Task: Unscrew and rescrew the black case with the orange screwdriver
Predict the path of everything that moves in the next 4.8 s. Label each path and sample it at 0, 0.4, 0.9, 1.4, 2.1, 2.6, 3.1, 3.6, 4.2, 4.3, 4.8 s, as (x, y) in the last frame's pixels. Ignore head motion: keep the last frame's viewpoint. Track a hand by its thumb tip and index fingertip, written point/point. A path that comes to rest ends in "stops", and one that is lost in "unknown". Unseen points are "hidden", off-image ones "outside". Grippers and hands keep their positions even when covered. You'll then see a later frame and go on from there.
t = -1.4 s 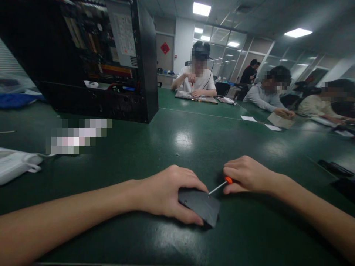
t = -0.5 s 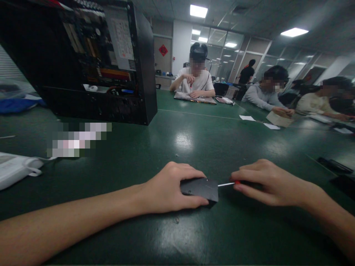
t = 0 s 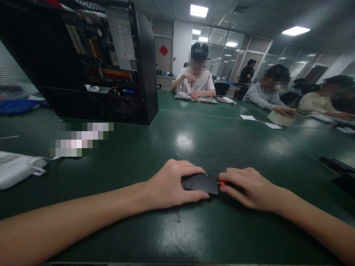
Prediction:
orange and black screwdriver: (223, 184) (224, 183) (229, 176) (222, 180) (229, 180) (217, 185) (218, 185) (206, 190) (204, 189) (204, 188) (227, 176)
black case with green circuit board: (200, 187) (199, 184) (198, 175) (197, 176) (198, 172) (201, 175) (201, 175) (201, 174) (201, 175) (199, 175) (199, 175)
flat black case lid: (200, 183) (199, 180) (197, 169) (196, 170) (198, 167) (200, 170) (200, 171) (200, 170) (200, 167) (199, 161) (189, 159)
left hand: (208, 201)/(208, 178) (203, 198)/(206, 173) (202, 181)/(198, 164) (193, 182)/(196, 165) (198, 180)/(196, 162) (200, 185)/(199, 165) (199, 185)/(199, 164) (200, 185)/(199, 161) (199, 178)/(200, 160) (197, 168)/(200, 160) (187, 151)/(190, 153)
right hand: (223, 191)/(218, 184) (224, 188)/(218, 182) (231, 181)/(225, 174) (223, 185)/(218, 179) (230, 182)/(229, 180) (217, 191)/(216, 188) (218, 189)/(216, 185) (223, 220)/(205, 195) (227, 215)/(204, 192) (225, 211)/(204, 191) (235, 185)/(223, 175)

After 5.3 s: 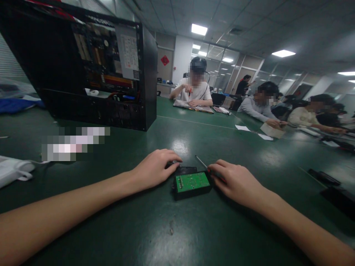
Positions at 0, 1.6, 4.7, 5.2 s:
orange and black screwdriver: (209, 170) (205, 185) stops
black case with green circuit board: (192, 184) (299, 169) (304, 174) (304, 174)
flat black case lid: (184, 169) (185, 172) hidden (323, 179)
black plastic case: (338, 200) (338, 200) (338, 200) (234, 187)
left hand: (179, 165)/(183, 165) (178, 172)/(182, 169) (181, 184)/(190, 188) (182, 186)/(192, 191)
right hand: (215, 175)/(209, 172) (278, 145)/(279, 142) unknown

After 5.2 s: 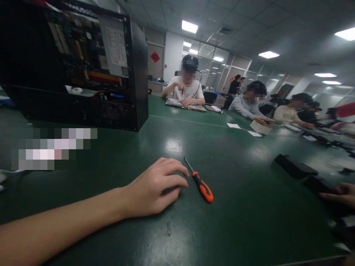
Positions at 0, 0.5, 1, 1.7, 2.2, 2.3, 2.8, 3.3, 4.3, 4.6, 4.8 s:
orange and black screwdriver: (200, 183) (200, 183) (200, 183) (218, 155) (220, 158) (220, 158) (220, 158) (215, 155) (214, 160) (208, 158) (209, 159)
black plastic case: (239, 186) (204, 183) (183, 180) (183, 187) (182, 187) (183, 189) (183, 189) (183, 189) (184, 188) (183, 187) (182, 186)
left hand: (178, 186)/(188, 190) (185, 189)/(189, 164) (185, 190)/(190, 171) (187, 196)/(193, 178) (189, 195)/(195, 180) (189, 196)/(195, 181) (189, 194)/(196, 181) (189, 195)/(197, 181) (190, 196)/(198, 182) (184, 193)/(194, 179) (177, 193)/(187, 181)

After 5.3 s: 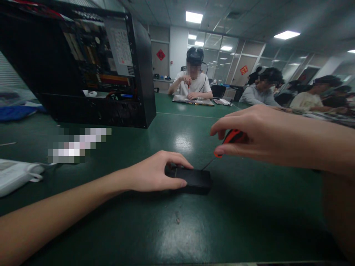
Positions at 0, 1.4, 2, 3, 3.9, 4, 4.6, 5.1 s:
orange and black screwdriver: (223, 147) (209, 154) (207, 155) (206, 161) (212, 159) (211, 161) (216, 166) (215, 159)
right hand: (220, 153)/(214, 145) (209, 154)/(205, 153) (213, 159)/(197, 151) (205, 171)/(188, 168) (209, 156)/(215, 150) (212, 159)/(216, 158) (222, 167)/(213, 171) (220, 164)/(210, 165)

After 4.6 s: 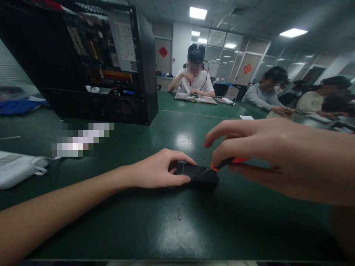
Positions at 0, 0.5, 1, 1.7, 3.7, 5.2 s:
orange and black screwdriver: (220, 163) (219, 157) (215, 156) (216, 157) (235, 183) (244, 184)
black plastic case: (196, 176) (196, 175) (196, 176) (196, 175) (198, 182) (198, 183)
left hand: (192, 182)/(197, 167) (192, 182)/(197, 167) (192, 182)/(198, 167) (192, 182)/(197, 167) (207, 195)/(210, 176) (206, 196)/(208, 177)
right hand: (226, 165)/(217, 169) (224, 161)/(214, 162) (218, 158)/(202, 162) (209, 145)/(200, 149) (258, 191)/(242, 188) (262, 190)/(243, 187)

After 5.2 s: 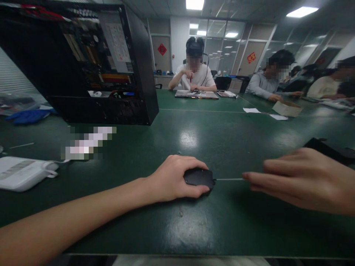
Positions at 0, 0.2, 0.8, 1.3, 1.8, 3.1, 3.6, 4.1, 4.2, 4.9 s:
orange and black screwdriver: (245, 179) (259, 184) (258, 185) (254, 176) (243, 170) (227, 168) (231, 173) (241, 166) (245, 164) (227, 179)
black plastic case: (199, 180) (198, 177) (198, 178) (197, 178) (197, 180) (196, 180) (194, 177) (197, 174) stops
left hand: (207, 191)/(209, 172) (207, 190)/(209, 172) (208, 191)/(209, 172) (207, 190)/(208, 171) (205, 192)/(208, 173) (206, 196)/(209, 173) (199, 189)/(203, 169) (203, 183)/(205, 166) (203, 183)/(205, 166) (203, 182)/(204, 162)
right hand: (264, 184)/(244, 181) (288, 201)/(252, 197) (290, 203)/(256, 195) (252, 180)/(241, 176) (253, 173)/(243, 167) (225, 173)/(219, 169) (234, 178)/(219, 172) (248, 169)/(235, 169) (249, 169)/(238, 170) (231, 183)/(219, 179)

